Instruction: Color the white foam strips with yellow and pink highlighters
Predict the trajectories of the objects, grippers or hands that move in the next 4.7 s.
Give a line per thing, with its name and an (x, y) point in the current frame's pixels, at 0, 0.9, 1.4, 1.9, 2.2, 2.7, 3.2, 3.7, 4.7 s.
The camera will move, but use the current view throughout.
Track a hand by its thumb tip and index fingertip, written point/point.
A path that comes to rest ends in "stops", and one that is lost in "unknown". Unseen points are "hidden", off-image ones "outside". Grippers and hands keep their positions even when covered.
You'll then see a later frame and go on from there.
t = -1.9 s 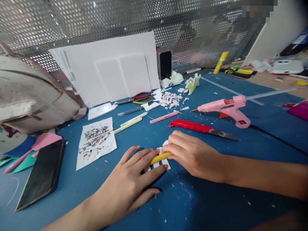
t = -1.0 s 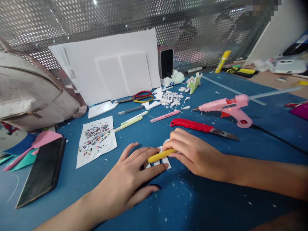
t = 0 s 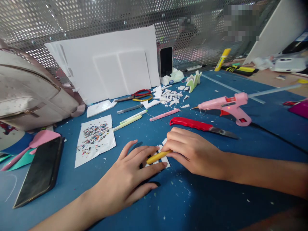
yellow highlighter pen: (161, 155) (161, 154) (168, 139) (167, 137) (164, 143) (164, 145) (166, 142) (166, 142) (174, 163)
segmented foam strip fish, white with a yellow and pink side: (155, 162) (155, 162) (155, 162) (155, 162) (153, 159) (153, 158) (151, 157) (158, 153) (158, 153)
left hand: (155, 183)/(168, 165) (156, 182)/(168, 166) (154, 182)/(168, 165) (157, 175)/(156, 150) (156, 170)/(153, 149) (158, 170)/(154, 148) (157, 170)/(151, 143) (151, 164)/(151, 139) (166, 170)/(177, 163)
right hand: (168, 150)/(166, 155) (165, 153)/(160, 152) (168, 141)/(163, 139) (166, 154)/(161, 138) (167, 170)/(159, 144) (168, 172)/(159, 146) (168, 159)/(160, 144) (173, 147)/(159, 142) (179, 167)/(175, 180)

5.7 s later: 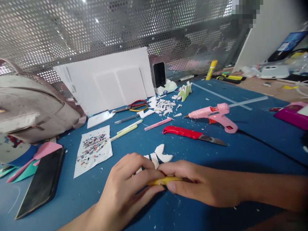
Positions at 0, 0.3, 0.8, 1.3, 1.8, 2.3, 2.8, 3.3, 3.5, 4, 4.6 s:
yellow highlighter pen: (166, 181) (169, 187) (162, 189) (164, 177) (165, 137) (168, 136) (167, 137) (166, 139) (166, 140) (170, 135) (153, 131)
segmented foam strip fish, white with a yellow and pink side: (149, 160) (149, 160) (149, 160) (149, 160) (149, 160) (149, 160) (149, 160) (151, 161) (152, 161) (153, 172) (130, 171)
left hand: (162, 185)/(166, 178) (163, 184)/(163, 189) (156, 190)/(157, 194) (147, 177)/(152, 178) (158, 164)/(156, 167) (153, 158)/(158, 160) (152, 160)/(161, 158) (149, 179)/(164, 159) (151, 180)/(167, 160) (149, 160)/(160, 152) (160, 199)/(163, 179)
right hand: (166, 186)/(157, 193) (166, 192)/(168, 204) (163, 196)/(169, 207) (162, 180)/(157, 186) (171, 142)/(163, 145) (173, 140)/(164, 145) (173, 141)/(164, 145) (171, 143)/(163, 148) (171, 143)/(163, 149) (175, 140)/(169, 147) (135, 132)/(160, 145)

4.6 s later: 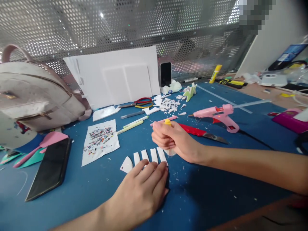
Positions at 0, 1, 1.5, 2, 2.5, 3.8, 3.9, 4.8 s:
yellow highlighter pen: (167, 123) (161, 141) (164, 135) (164, 129) (162, 130) (160, 131) (159, 132) (159, 136)
left hand: (168, 186)/(170, 169) (163, 182)/(168, 167) (165, 184)/(170, 169) (164, 185)/(170, 169) (163, 185)/(170, 169) (158, 165)/(152, 143) (157, 165)/(152, 143) (157, 164)/(152, 146)
right hand: (152, 123)/(172, 137) (139, 147)/(166, 154) (143, 136)/(168, 145) (144, 131)/(166, 144) (142, 136)/(162, 147) (142, 132)/(161, 147) (141, 133)/(161, 148) (140, 136)/(160, 151)

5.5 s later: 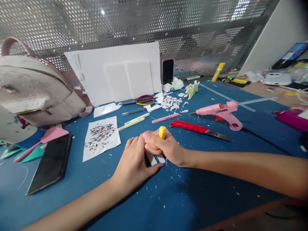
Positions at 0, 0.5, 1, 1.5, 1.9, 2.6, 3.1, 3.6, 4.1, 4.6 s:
yellow highlighter pen: (162, 133) (162, 128) (175, 113) (172, 121) (181, 108) (163, 117) (169, 115) (164, 128) (172, 133) (168, 131)
segmented foam strip fish, white with a yellow and pink side: (151, 158) (151, 158) (151, 158) (151, 158) (151, 158) (137, 135) (142, 120) (136, 116) (165, 111) (155, 146)
left hand: (159, 161)/(154, 140) (159, 160)/(155, 141) (159, 162)/(155, 133) (159, 162)/(154, 133) (159, 162)/(156, 135) (132, 123)/(144, 133) (130, 127)/(129, 120) (127, 90)/(125, 94) (154, 74)/(145, 80) (151, 123)/(148, 124)
right hand: (143, 134)/(163, 149) (144, 129)/(163, 145) (158, 114)/(175, 128) (155, 122)/(172, 135) (160, 111)/(172, 124) (156, 136)/(151, 124) (163, 118)/(155, 120) (158, 131)/(152, 132) (155, 126)/(149, 126) (155, 127)/(151, 127)

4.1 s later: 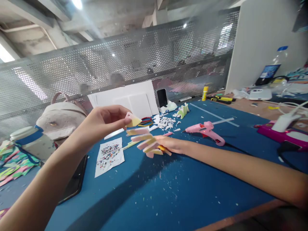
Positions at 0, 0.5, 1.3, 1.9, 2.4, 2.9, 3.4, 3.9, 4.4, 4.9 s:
yellow highlighter pen: (164, 150) (160, 148) (157, 141) (154, 136) (158, 149) (159, 154) (151, 127) (146, 128) (146, 130) (146, 132)
segmented foam strip fish, white with a yellow and pink side: (143, 137) (149, 161) (148, 146) (139, 151) (147, 170) stops
left hand: (134, 121)/(132, 121) (144, 142)/(142, 143) (135, 137)/(133, 138) (120, 157)/(117, 158) (128, 175)/(124, 179) (130, 187)/(133, 168) (134, 180)/(136, 166) (120, 151)/(124, 147) (114, 129)/(115, 129) (111, 116)/(112, 116)
right hand: (149, 144)/(145, 145) (149, 146)/(147, 146) (150, 158)/(143, 151) (155, 149)/(151, 145) (163, 160)/(161, 158) (166, 171)/(157, 159) (160, 129)/(150, 125) (155, 132)/(150, 134) (150, 131)/(147, 133) (129, 113)/(126, 114)

